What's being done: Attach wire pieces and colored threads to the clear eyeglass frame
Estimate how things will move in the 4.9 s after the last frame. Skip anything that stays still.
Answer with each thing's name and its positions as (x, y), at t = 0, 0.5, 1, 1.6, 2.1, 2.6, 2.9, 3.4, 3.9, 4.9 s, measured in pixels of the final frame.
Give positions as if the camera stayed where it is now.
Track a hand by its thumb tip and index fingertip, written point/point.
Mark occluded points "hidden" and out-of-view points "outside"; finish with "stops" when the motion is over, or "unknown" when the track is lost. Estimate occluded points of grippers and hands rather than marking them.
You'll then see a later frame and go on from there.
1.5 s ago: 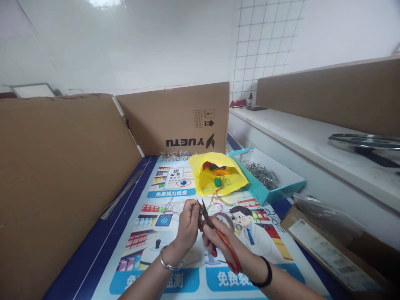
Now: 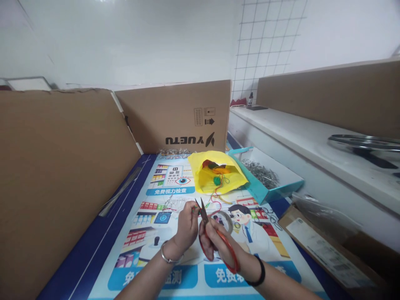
red-handled scissors: (212, 230) (214, 228) (214, 227) (214, 225) (218, 220) (261, 216) (261, 219) (261, 226) stops
yellow bag: (217, 172) (217, 172) (217, 172) (217, 172) (217, 172) (217, 172) (217, 172) (217, 172) (212, 172) (210, 155)
bundle of short colored threads: (198, 208) (198, 209) (198, 209) (199, 209) (198, 208) (187, 199) (185, 197) (176, 195) (169, 193) (172, 196)
long colored thread strands: (215, 199) (215, 199) (215, 199) (215, 199) (215, 199) (215, 199) (215, 199) (200, 200) (207, 177) hidden
left hand: (196, 206)/(200, 212) (197, 207)/(201, 211) (197, 208)/(201, 211) (198, 208)/(201, 211) (196, 205)/(197, 209) (182, 190)/(183, 196) (180, 189)/(180, 196) (170, 187)/(177, 188) (161, 185)/(169, 184) (167, 185)/(171, 188)

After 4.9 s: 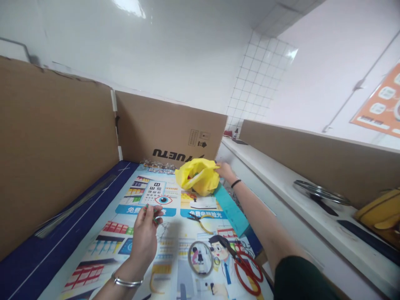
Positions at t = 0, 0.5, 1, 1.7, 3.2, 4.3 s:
yellow bag: (198, 177) (214, 154) (218, 169) (224, 166) stops
bundle of short colored threads: (156, 218) (158, 218) (163, 222) (174, 223) (136, 283) hidden
left hand: (154, 204)/(155, 208) (157, 206)/(157, 211) (162, 210)/(163, 216) (180, 227)/(178, 231) (138, 271)/(146, 273) (143, 278)/(148, 283)
right hand: (213, 165)/(214, 163) (224, 139)/(226, 139) (229, 167)/(232, 165) (176, 232)/(173, 229) (161, 273)/(160, 278) (162, 269)/(152, 274)

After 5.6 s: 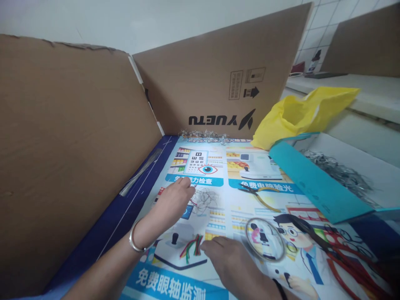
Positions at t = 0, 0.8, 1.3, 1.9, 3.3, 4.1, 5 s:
wire eyeglass frame: (205, 202) (202, 199) (213, 203) (217, 204) (215, 203) stops
left hand: (183, 193)/(188, 199) (182, 187)/(188, 188) (189, 193)/(196, 194) (193, 197)/(197, 199) (191, 192)/(193, 193) (193, 194)/(199, 196) (193, 196)/(197, 199)
right hand: (213, 252)/(203, 254) (220, 237)/(213, 247) (218, 213)/(222, 227) (229, 207)/(226, 216) (226, 210)/(225, 221) (223, 210)/(222, 222) (222, 211)/(222, 224)

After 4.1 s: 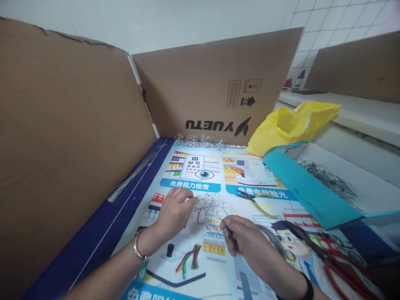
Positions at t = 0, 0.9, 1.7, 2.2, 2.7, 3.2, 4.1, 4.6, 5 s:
right hand: (225, 217)/(223, 230) (223, 218)/(223, 233) (221, 221)/(222, 235) (220, 221)/(222, 235) (220, 221)/(221, 235) (223, 219)/(222, 230) (223, 216)/(229, 228) (223, 211)/(233, 225) (228, 203)/(236, 216)

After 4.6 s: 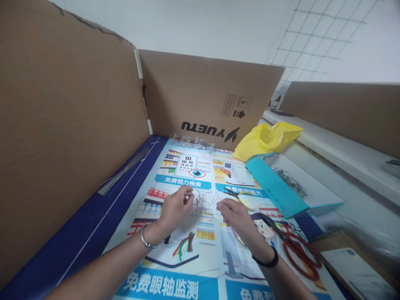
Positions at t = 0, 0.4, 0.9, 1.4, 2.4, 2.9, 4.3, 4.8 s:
wire eyeglass frame: (206, 203) (210, 202) (205, 202) (202, 208) (200, 213) (203, 205) (200, 200) (196, 203)
left hand: (190, 196)/(192, 192) (191, 199)/(196, 199) (193, 203)/(198, 202) (190, 196)/(197, 195) (190, 197)/(196, 194) (192, 195)/(195, 193) (189, 193)/(190, 193) (190, 195)/(191, 194)
right hand: (218, 203)/(225, 214) (222, 196)/(228, 207) (214, 199)/(217, 207) (213, 204)/(205, 209) (207, 228)/(202, 227) (211, 204)/(211, 208) (225, 199)/(219, 189) (199, 198)/(195, 202)

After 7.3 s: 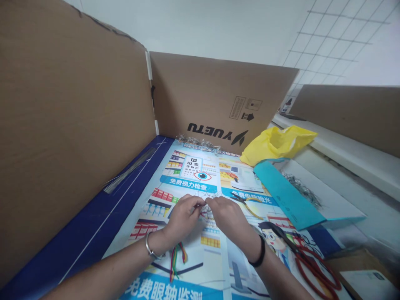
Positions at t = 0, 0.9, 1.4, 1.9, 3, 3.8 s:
left hand: (198, 207)/(206, 206) (198, 206)/(202, 208) (201, 207)/(200, 207) (193, 206)/(199, 206) (197, 203)/(201, 204) (199, 205)/(200, 200)
right hand: (216, 207)/(207, 205) (214, 208)/(207, 207) (214, 209)/(208, 209) (214, 208)/(204, 200) (206, 204)/(204, 211) (205, 203)/(198, 204)

